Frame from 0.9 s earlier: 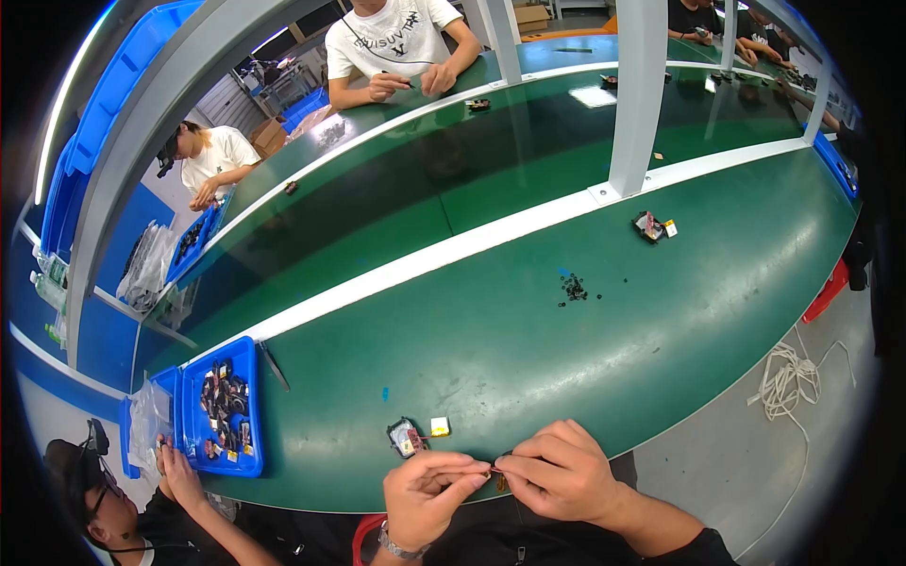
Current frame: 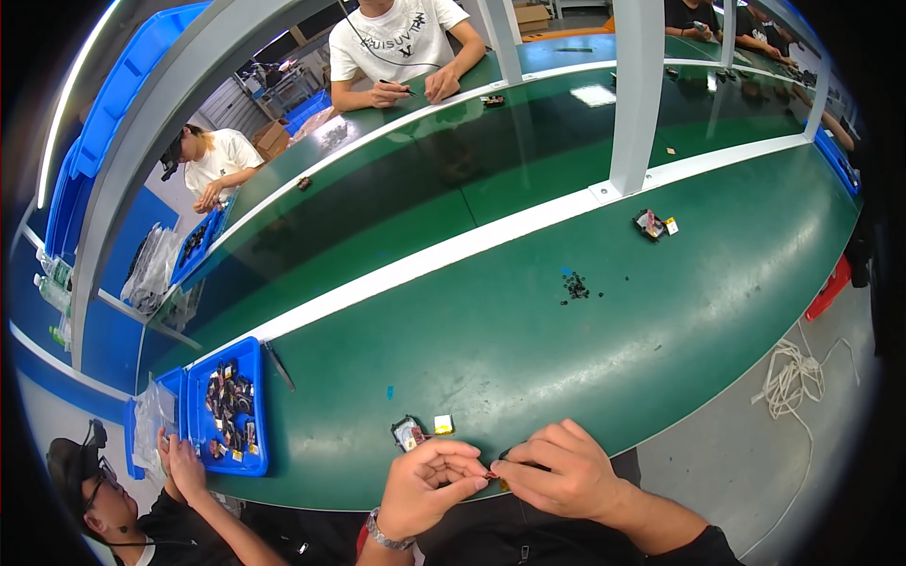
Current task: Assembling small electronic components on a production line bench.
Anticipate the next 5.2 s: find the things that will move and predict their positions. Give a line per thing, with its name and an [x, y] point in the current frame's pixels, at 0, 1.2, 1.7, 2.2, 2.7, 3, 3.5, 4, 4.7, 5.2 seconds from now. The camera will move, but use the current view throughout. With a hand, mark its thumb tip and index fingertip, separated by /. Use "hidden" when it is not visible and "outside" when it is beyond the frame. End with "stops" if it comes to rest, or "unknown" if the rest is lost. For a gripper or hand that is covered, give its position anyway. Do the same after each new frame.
small black electronic module with red circuit board: [494, 474] [494, 465] [506, 455] [507, 452] [465, 471] [460, 474] [459, 460] [443, 481] [458, 484] [464, 478]
left hand: [479, 480]/[474, 452] [484, 480]/[481, 438] [505, 466]/[516, 422] [502, 456]/[504, 424] [468, 474]/[473, 447] [461, 477]/[460, 436] [461, 484]/[452, 443] [445, 479]/[422, 435] [449, 482]/[450, 456] [453, 488]/[455, 456]
right hand: [510, 476]/[501, 465] [514, 468]/[500, 462] [530, 465]/[514, 459] [533, 471]/[514, 470] [494, 503]/[480, 497] [476, 485]/[465, 475] [469, 462]/[474, 448] [472, 494]/[454, 485] [485, 504]/[460, 490] [494, 493]/[469, 485]

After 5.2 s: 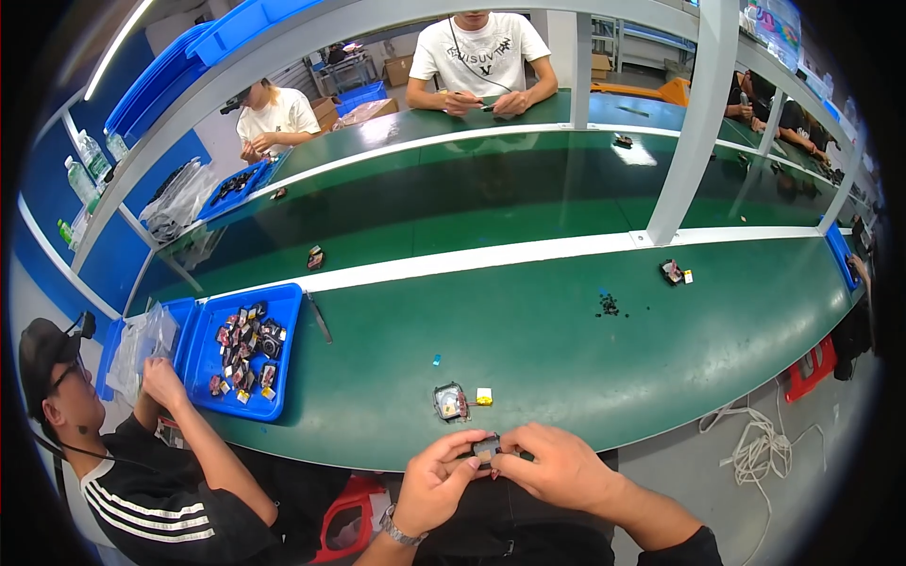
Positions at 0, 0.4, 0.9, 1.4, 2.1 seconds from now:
left hand: [475, 460]/[481, 431] [475, 465]/[480, 436] [473, 471]/[479, 459] [471, 474]/[475, 466] [471, 475]/[471, 452]
right hand: [510, 470]/[493, 457] [500, 466]/[493, 456] [497, 467]/[495, 458] [495, 473]/[493, 463] [491, 479]/[493, 469]

